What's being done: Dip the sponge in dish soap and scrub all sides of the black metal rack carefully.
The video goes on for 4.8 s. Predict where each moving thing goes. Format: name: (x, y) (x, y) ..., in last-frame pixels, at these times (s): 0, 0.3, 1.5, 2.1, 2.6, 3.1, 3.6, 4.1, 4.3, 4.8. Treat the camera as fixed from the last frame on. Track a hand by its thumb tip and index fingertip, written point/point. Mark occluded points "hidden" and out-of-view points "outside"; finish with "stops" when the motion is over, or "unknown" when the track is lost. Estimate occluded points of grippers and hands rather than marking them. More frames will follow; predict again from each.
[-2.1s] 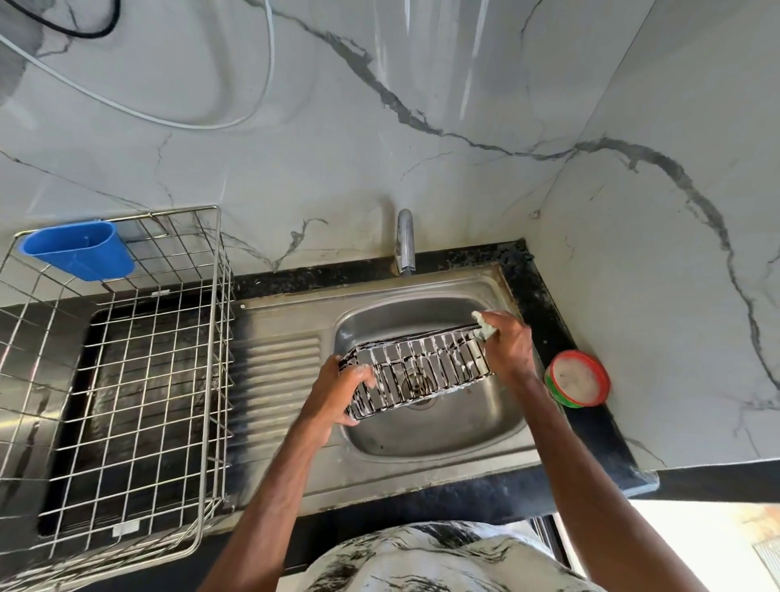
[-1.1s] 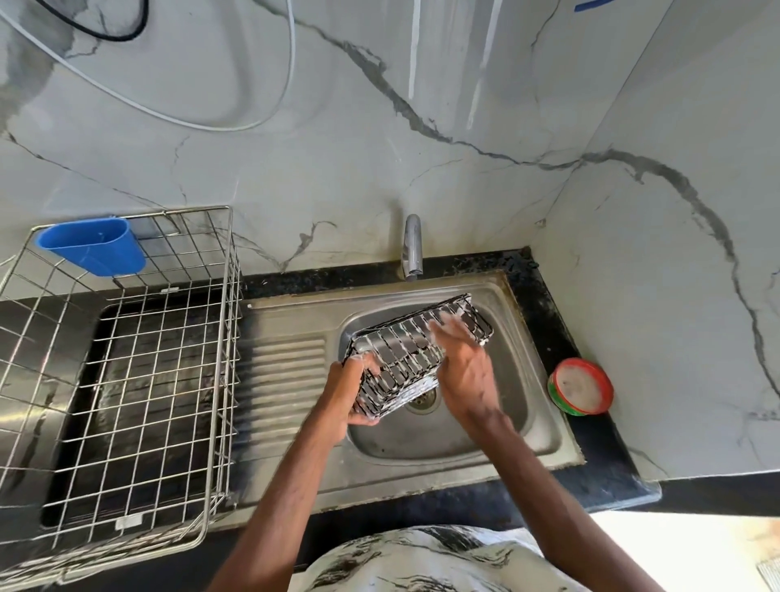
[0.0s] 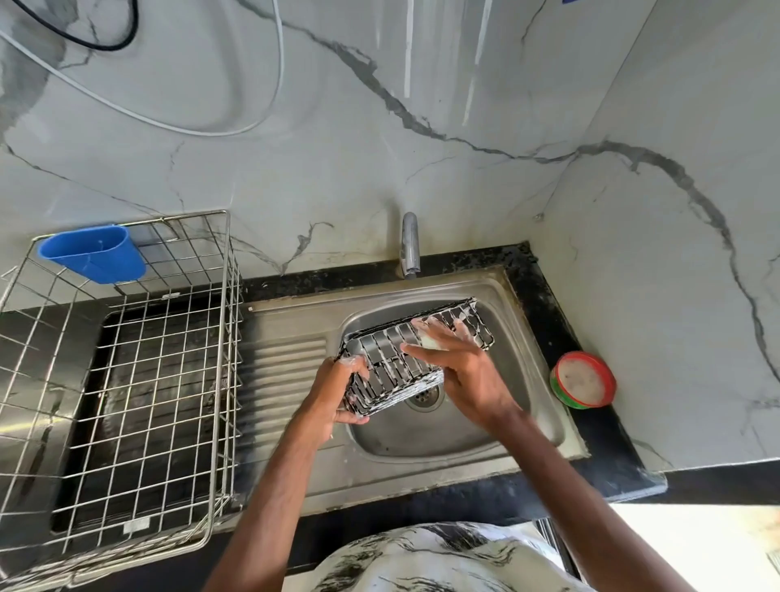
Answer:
black metal wire rack: (412, 355) (411, 358) (417, 359) (401, 356) (414, 345) (425, 341) (434, 346) (429, 342) (438, 350) (497, 368)
pale green sponge: (431, 338) (469, 331) (481, 318) (477, 332) (511, 321) (523, 314) (527, 315) (527, 301) (466, 308) (401, 335)
left hand: (363, 367)/(368, 376) (365, 374)/(366, 373) (370, 396)/(367, 373) (354, 389)/(354, 365) (360, 386)/(317, 331) (339, 382)/(351, 361) (361, 373)/(375, 369) (352, 368)/(369, 363) (381, 374)/(392, 367) (401, 388)/(400, 377)
right hand: (457, 363)/(410, 336) (504, 351)/(467, 312) (497, 333)/(480, 292) (502, 352)/(479, 312) (511, 344)/(493, 334) (524, 334)/(504, 318) (533, 335)/(508, 319) (538, 316)/(534, 289) (477, 316)/(473, 294) (422, 350)/(408, 325)

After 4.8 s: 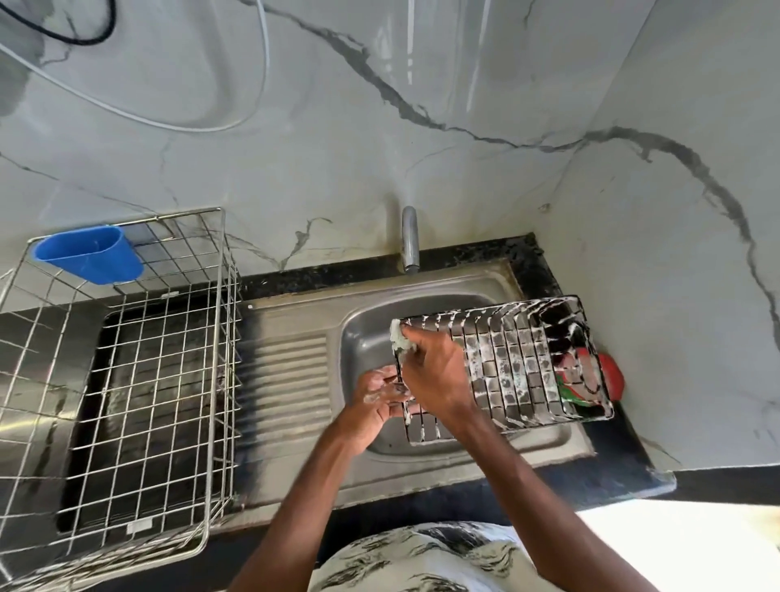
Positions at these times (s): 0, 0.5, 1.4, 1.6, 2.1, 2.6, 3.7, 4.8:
black metal wire rack: (500, 369) (487, 355) (469, 347) (474, 352) (463, 354) (460, 347) (460, 357) (454, 364)
pale green sponge: (400, 336) (396, 348) (390, 337) (388, 333) (388, 395) (383, 391) (390, 406) (476, 390)
left hand: (401, 388)/(399, 378) (410, 384)/(398, 377) (394, 379)/(403, 365) (397, 384)/(406, 368) (392, 372)/(387, 369) (389, 364)/(380, 367) (387, 367)/(391, 363) (387, 384)/(369, 350)
right hand: (421, 351)/(407, 325) (417, 366)/(401, 367) (404, 344)/(400, 353) (403, 345)/(397, 335) (400, 402)/(393, 398) (389, 379)/(375, 373) (401, 403)/(385, 392) (498, 385)/(477, 386)

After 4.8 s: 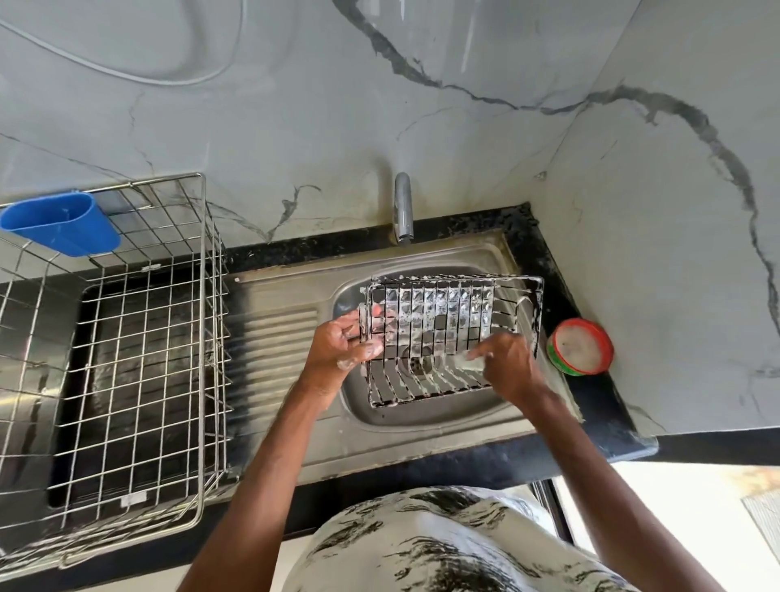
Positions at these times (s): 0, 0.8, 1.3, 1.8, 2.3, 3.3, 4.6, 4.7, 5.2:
black metal wire rack: (448, 336) (450, 338) (450, 339) (450, 343) (452, 342) (453, 329) (457, 342) (457, 340) (459, 350)
pale green sponge: (469, 361) (484, 366) (484, 371) (456, 376) (453, 347) (462, 343) (488, 311) (482, 308) (426, 321)
left hand: (381, 357)/(362, 323) (398, 356)/(360, 320) (404, 348)/(372, 314) (401, 348)/(373, 319) (391, 347)/(376, 329) (389, 344)/(373, 325) (395, 344)/(387, 331) (394, 343)/(389, 335) (394, 349)/(397, 350)
right hand: (492, 356)/(470, 357) (510, 363)/(491, 355) (504, 370)/(495, 356) (484, 374)/(461, 373) (473, 343)/(465, 337) (484, 342)/(475, 331) (503, 319)/(506, 313) (494, 315)/(484, 316) (444, 330)/(433, 317)

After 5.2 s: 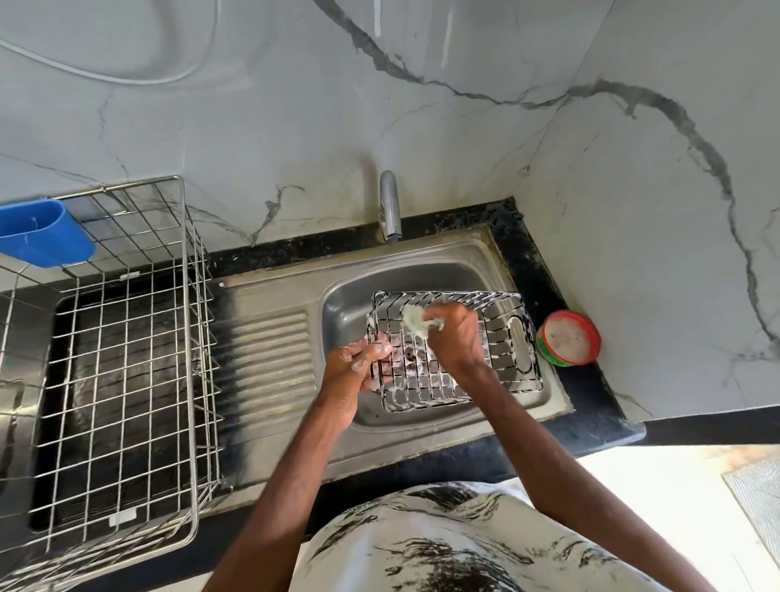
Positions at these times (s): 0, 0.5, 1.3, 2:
black metal wire rack: (452, 348) (458, 358) (437, 339) (443, 343)
pale green sponge: (418, 320) (383, 325) (476, 298) (402, 304)
left hand: (388, 350)/(390, 350) (402, 349)/(386, 345) (387, 344)/(381, 337) (388, 340)/(383, 336)
right hand: (436, 328)/(425, 316) (396, 343)/(394, 328) (484, 305)/(494, 296) (404, 319)/(397, 313)

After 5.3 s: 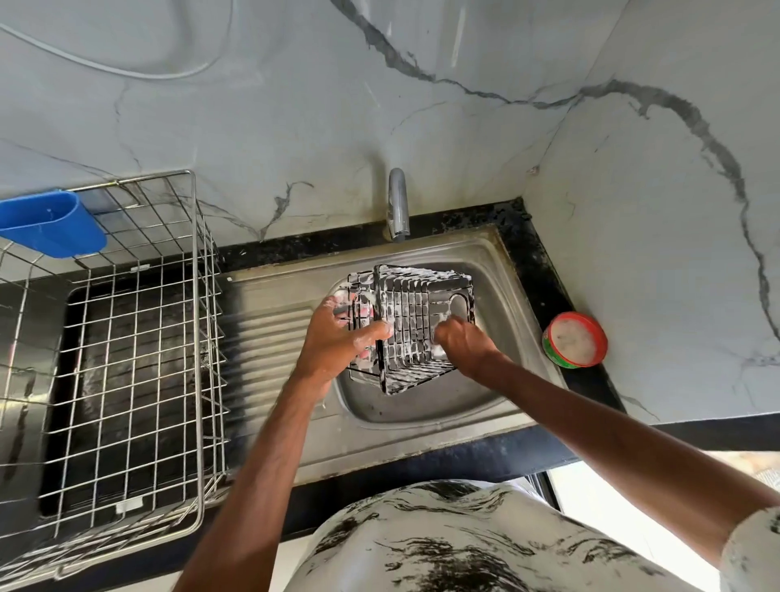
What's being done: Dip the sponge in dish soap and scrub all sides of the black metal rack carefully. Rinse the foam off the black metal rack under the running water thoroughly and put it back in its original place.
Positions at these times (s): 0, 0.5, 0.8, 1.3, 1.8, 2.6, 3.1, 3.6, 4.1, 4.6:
black metal wire rack: (406, 326) (408, 313) (412, 326) (418, 323) (418, 326) (462, 331) (497, 318) (478, 315) (445, 316) (436, 305)
pale green sponge: (441, 345) (452, 291) (454, 291) (456, 290) (459, 336) (505, 326) (573, 337) stops
left hand: (402, 331)/(353, 303) (393, 316)/(359, 296) (399, 331)/(367, 308) (398, 323)/(363, 305) (403, 329)/(363, 301) (457, 347)/(419, 316) (491, 327)/(446, 307) (465, 327)/(428, 311) (432, 353)/(396, 300) (370, 345)/(369, 283)
right hand: (454, 350)/(446, 349) (464, 312)/(468, 307) unknown

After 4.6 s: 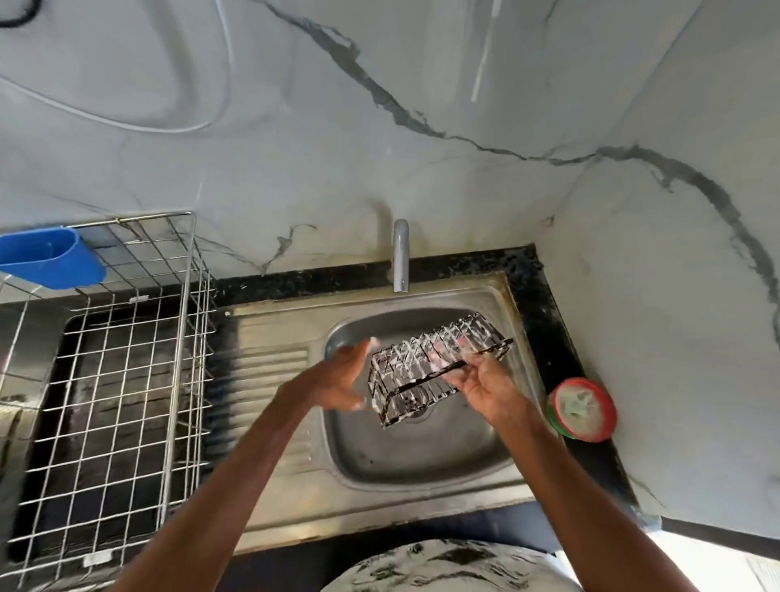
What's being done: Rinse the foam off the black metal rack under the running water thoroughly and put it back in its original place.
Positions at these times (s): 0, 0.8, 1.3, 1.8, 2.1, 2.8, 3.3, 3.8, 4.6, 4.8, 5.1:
black metal wire rack: (433, 366) (421, 358) (439, 342) (444, 330) (434, 337) (411, 378) (394, 365) (377, 358) (373, 350) (381, 359) (380, 353)
left hand: (360, 404)/(365, 335) (361, 329)/(387, 307) (400, 325)/(404, 323) (397, 315)/(390, 331) (384, 315)/(400, 313) (411, 327)/(417, 331) (398, 330)/(408, 331) (390, 332)/(404, 333) (395, 336)/(405, 341) (400, 334)/(415, 334) (381, 334)/(394, 321)
right hand: (461, 361)/(454, 346) (451, 344)/(434, 339) (439, 346)/(434, 337) (444, 343)/(444, 338) (432, 351)/(425, 343) (389, 308)/(387, 306) (390, 305)/(388, 323) (395, 350)/(393, 328) (373, 322)/(378, 302) (366, 286)/(376, 285) (377, 307)/(391, 310)

